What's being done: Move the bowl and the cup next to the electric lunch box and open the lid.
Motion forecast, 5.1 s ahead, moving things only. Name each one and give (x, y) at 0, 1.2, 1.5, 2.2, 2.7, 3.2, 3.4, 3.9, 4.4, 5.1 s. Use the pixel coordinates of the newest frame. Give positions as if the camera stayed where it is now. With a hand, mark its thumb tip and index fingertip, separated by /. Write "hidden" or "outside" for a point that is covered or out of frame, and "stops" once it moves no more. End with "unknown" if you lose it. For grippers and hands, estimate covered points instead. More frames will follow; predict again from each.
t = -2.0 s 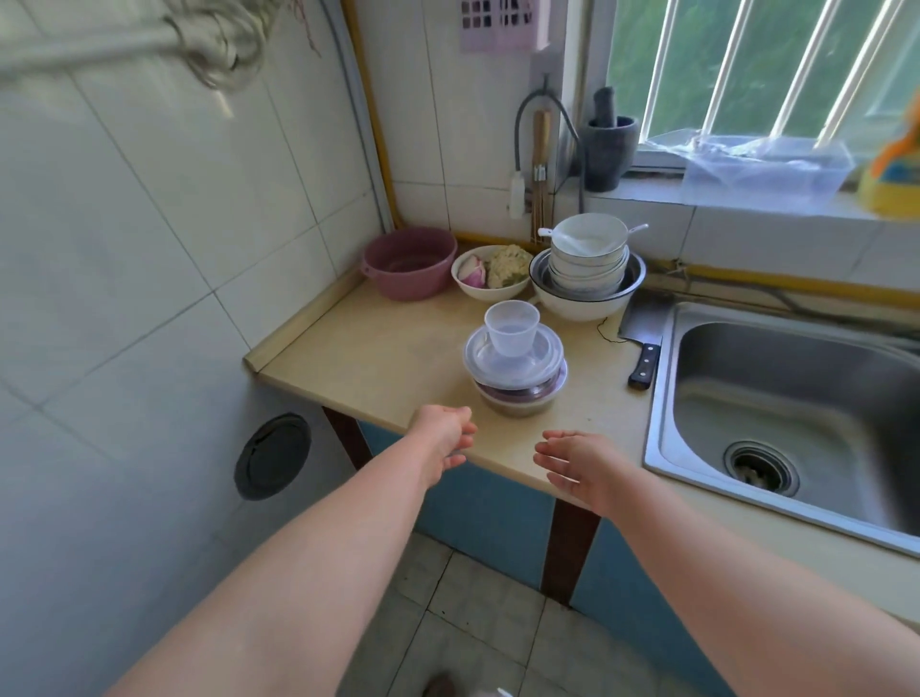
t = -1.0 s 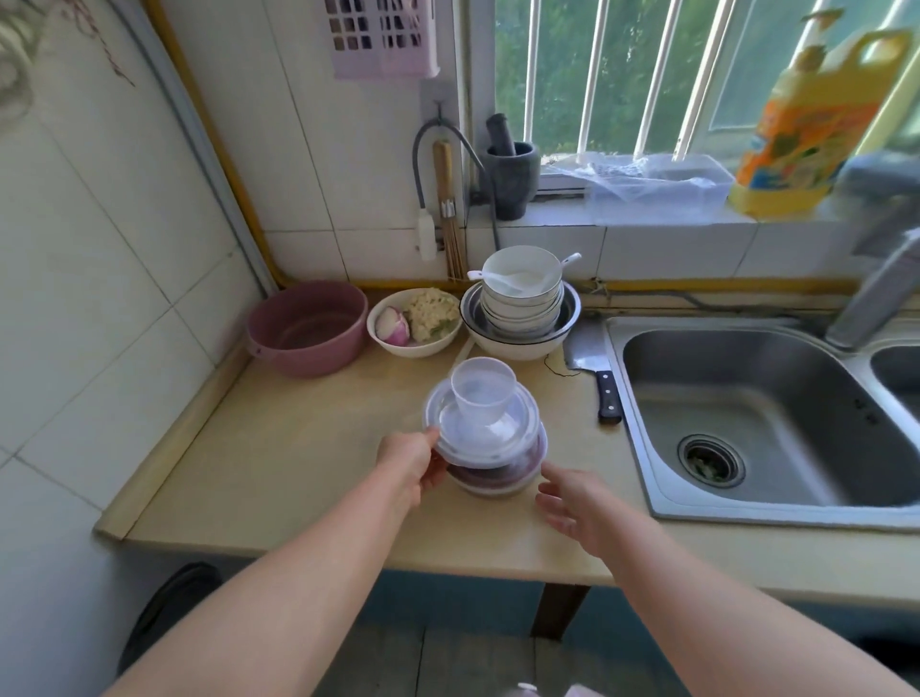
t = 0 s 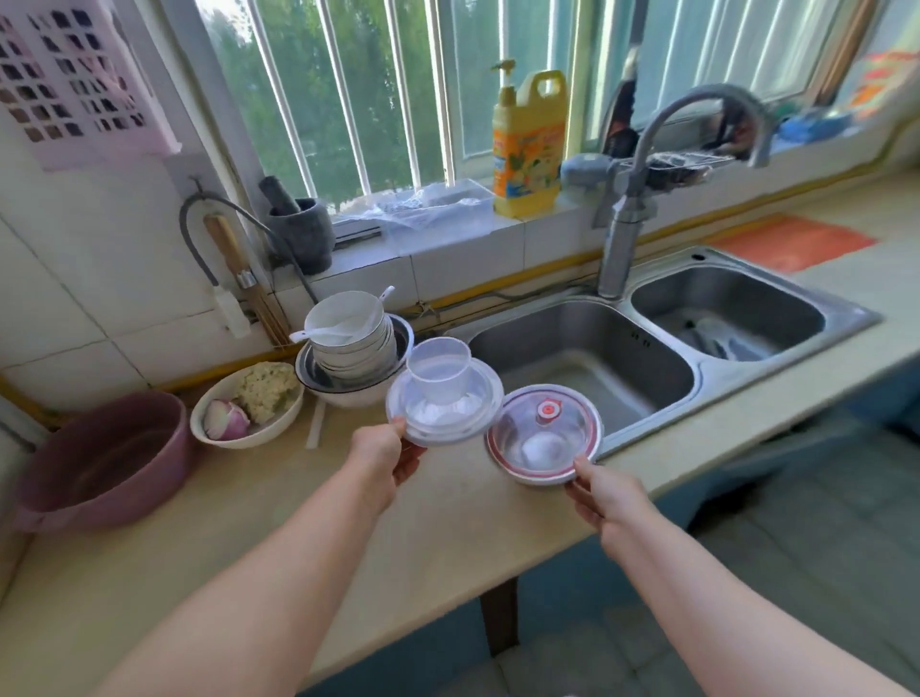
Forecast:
clear plastic cup: (438, 369) outside outside outside outside outside outside outside outside outside
translucent plastic lid: (444, 404) outside outside outside outside outside outside outside outside outside
small stainless steel bowl: (444, 411) outside outside outside outside outside outside outside outside outside
steel bowl with red-rimmed lid: (543, 434) outside outside outside outside outside outside outside stops
left hand: (403, 418)/(413, 420) (918, 364)/(915, 369) outside outside outside outside outside outside outside outside
right hand: (569, 459)/(567, 468) outside outside outside outside outside outside outside outside outside

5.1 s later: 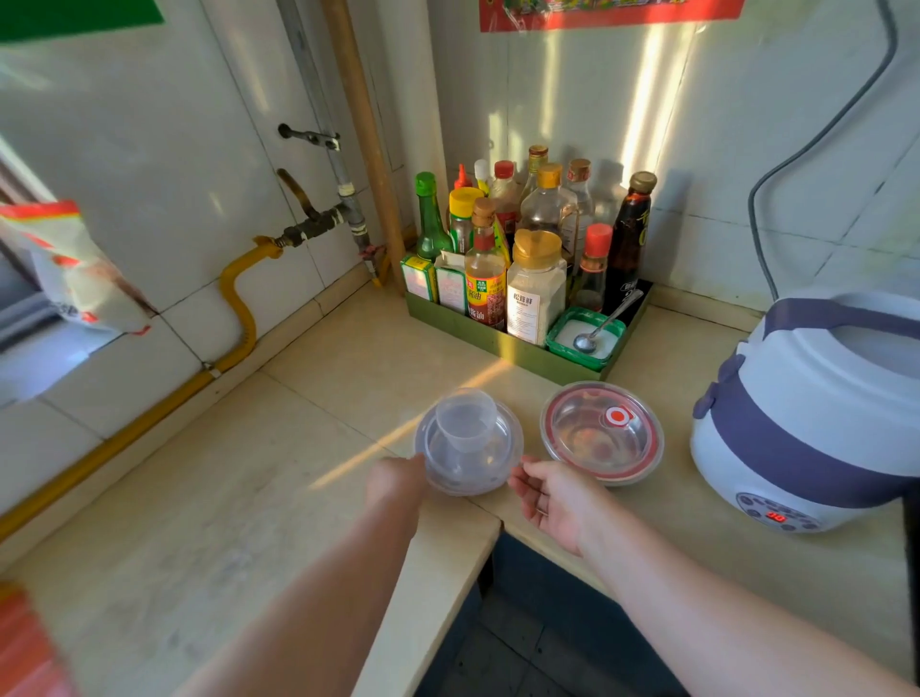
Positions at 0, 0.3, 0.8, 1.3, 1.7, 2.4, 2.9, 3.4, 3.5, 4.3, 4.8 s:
clear plastic cup: (467, 421) (471, 421) (403, 428) (308, 500) stops
translucent plastic lid: (469, 448) (470, 445) (470, 445) (470, 445) (470, 445) (470, 441) (466, 425) (425, 397) (416, 397) (412, 414) (452, 457)
small stainless steel bowl: (469, 453) (472, 449) (472, 449) (472, 449) (472, 449) (472, 449) (472, 449) (469, 448) (469, 447) (510, 390) (543, 392)
left hand: (420, 456)/(422, 476) (441, 401)/(440, 420) (383, 431)/(387, 434) (317, 494)/(324, 500) (343, 447)/(326, 440) (455, 491)/(456, 436) (455, 451)/(450, 418) (393, 422)/(399, 427) (385, 423)/(391, 428) (382, 409)/(383, 414) (407, 482)/(414, 483)
right hand: (522, 470)/(516, 461) (517, 473)/(511, 465) (521, 484)/(513, 478) (498, 475)/(489, 488) (515, 491)/(502, 493) (504, 506)/(497, 488) (510, 500)/(503, 482) (504, 483)/(504, 489) (499, 478)/(500, 487) (525, 434)/(526, 433) (558, 444)/(560, 428)

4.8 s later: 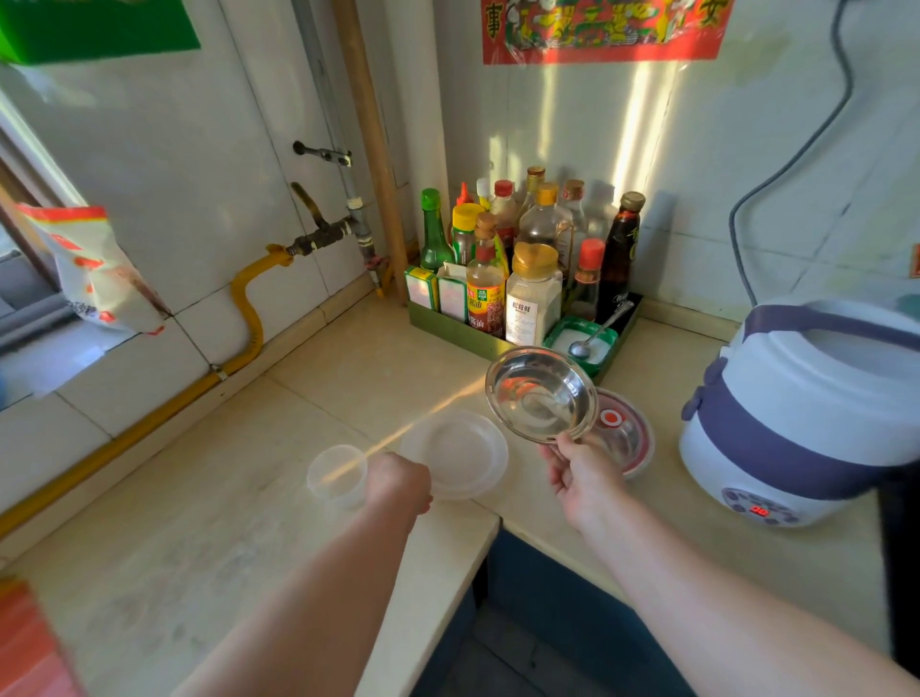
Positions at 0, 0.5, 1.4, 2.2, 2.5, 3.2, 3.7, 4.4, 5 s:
clear plastic cup: (338, 476) (338, 476) (338, 476) (319, 483) (320, 480) (432, 414) (452, 437) (451, 440) (466, 423)
translucent plastic lid: (454, 454) (463, 487) hidden hidden hidden hidden hidden hidden hidden
small stainless steel bowl: (540, 394) (472, 425) (459, 446) (463, 443) (463, 443) (463, 443) (463, 443) (463, 445) (476, 427)
left hand: (410, 478)/(417, 479) (418, 425)/(431, 447) (412, 465)/(420, 477) (306, 486)/(301, 514) (305, 493)/(311, 506) (400, 431)/(416, 437) (422, 448)/(426, 457) (406, 424)/(412, 458) (423, 405)/(424, 432)
right hand: (556, 441)/(557, 426) (501, 463)/(505, 459) (502, 488)/(499, 457) (447, 487)/(433, 466) (454, 490)/(440, 468) (516, 487)/(504, 466) (533, 492)/(522, 468) (512, 494)/(508, 468) (521, 493)/(519, 475)

